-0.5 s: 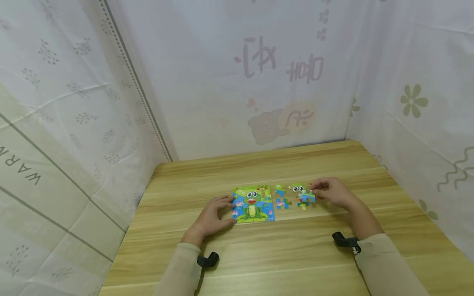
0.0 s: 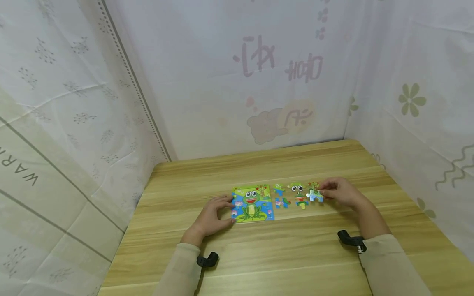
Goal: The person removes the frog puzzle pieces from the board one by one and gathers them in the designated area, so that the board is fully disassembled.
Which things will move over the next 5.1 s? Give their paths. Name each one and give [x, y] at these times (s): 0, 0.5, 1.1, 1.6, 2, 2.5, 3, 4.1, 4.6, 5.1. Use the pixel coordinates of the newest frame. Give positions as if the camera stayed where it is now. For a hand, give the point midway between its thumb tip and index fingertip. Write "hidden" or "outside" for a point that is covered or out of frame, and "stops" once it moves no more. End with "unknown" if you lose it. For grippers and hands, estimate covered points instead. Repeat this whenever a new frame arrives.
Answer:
right hand: [316, 192] [319, 196] [319, 197] [318, 197] [319, 197] [315, 193] [292, 193] [250, 198] [242, 205] [240, 210]

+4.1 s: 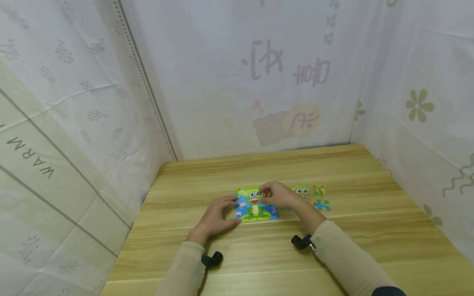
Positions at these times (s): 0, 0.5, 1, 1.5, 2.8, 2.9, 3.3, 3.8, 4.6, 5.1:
blue corner puzzle piece with lotus and lily pad edge: [242, 215] [242, 215] [242, 215] [242, 215] [244, 213] [244, 213] [245, 212] [246, 212] [253, 210] [263, 210]
right hand: [255, 199] [247, 206] [245, 211] [245, 215] [244, 213] [244, 212] [246, 211] [245, 211] [255, 209] [264, 209]

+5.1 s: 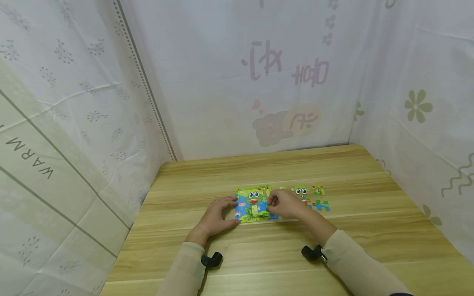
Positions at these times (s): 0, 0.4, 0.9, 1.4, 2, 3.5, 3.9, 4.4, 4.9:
blue corner puzzle piece with lotus and lily pad edge: [262, 210] [271, 211] [281, 215] [286, 219] [289, 223] stops
right hand: [263, 209] [272, 210] [282, 214] [287, 219] [289, 222] [288, 219] [284, 215] [274, 212] [261, 213]

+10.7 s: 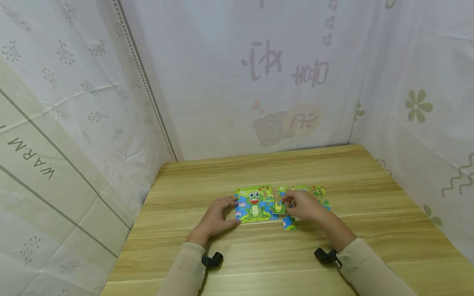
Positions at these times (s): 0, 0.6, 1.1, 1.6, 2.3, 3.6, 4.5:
green puzzle piece with frog's belly: [279, 209] [290, 211] [298, 213] [305, 217] [311, 218] stops
right hand: [280, 209] [294, 211] [302, 214] [308, 218] [314, 220] [315, 221] [301, 208]

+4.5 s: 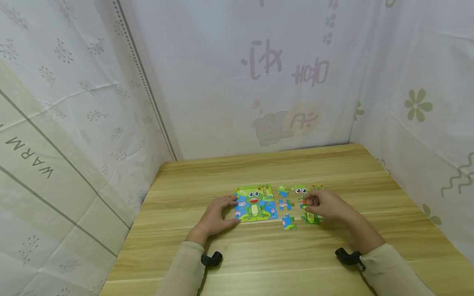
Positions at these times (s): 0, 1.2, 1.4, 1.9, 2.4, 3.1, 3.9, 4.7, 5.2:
right hand: [301, 207] [267, 207] [265, 208] [260, 212] [260, 212] [260, 211] [261, 207] [265, 206] [271, 204]

